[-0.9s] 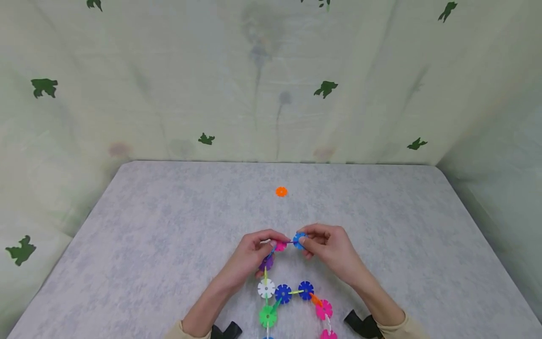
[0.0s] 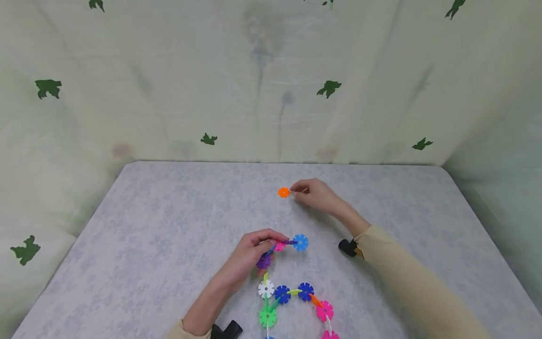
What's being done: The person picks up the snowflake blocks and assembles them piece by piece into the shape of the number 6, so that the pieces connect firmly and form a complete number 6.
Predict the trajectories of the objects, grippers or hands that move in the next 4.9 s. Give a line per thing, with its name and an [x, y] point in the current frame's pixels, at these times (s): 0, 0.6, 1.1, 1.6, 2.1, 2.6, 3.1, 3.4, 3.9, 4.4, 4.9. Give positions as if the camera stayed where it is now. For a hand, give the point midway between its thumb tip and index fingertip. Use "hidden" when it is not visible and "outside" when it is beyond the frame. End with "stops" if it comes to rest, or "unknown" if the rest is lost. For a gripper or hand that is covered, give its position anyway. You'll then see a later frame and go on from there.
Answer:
light blue snowflake block: [301, 243] [299, 238] [296, 237] [296, 237] [297, 238] [296, 239] [293, 235] [292, 233] [294, 231] [297, 232] [300, 233]
orange snowflake block: [284, 192] [287, 196] [299, 206] [314, 226] [310, 235] [307, 236] [304, 231] [303, 230] [304, 226] [309, 228] [312, 230]
left hand: [273, 240] [271, 238] [270, 237] [271, 237] [271, 238] [270, 237] [265, 234] [263, 233] [264, 233] [268, 233] [270, 233]
right hand: [284, 193] [278, 198] [290, 205] [305, 227] [303, 237] [300, 239] [305, 237] [272, 276] [268, 290] [268, 289] [265, 284]

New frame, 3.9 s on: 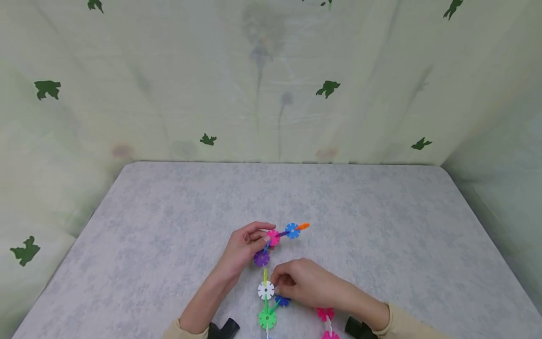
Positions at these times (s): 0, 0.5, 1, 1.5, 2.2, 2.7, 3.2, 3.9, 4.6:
light blue snowflake block: [293, 231] [297, 232] [299, 233] [303, 238] [303, 236] [301, 232] [302, 232] [301, 235] [300, 210]
orange snowflake block: [303, 226] [308, 228] [311, 229] [315, 235] [315, 233] [314, 230] [314, 231] [313, 232] [311, 209]
multicolored snowflake block assembly: [283, 297] [284, 296] [284, 294] [284, 293] [284, 289] [283, 287] [283, 284] [284, 284] [282, 255]
left hand: [263, 233] [267, 233] [269, 233] [272, 235] [271, 233] [270, 230] [270, 230] [269, 231] [269, 206]
right hand: [267, 290] [268, 289] [265, 284] [266, 283] [265, 279] [265, 277] [266, 273] [292, 277] [299, 256]

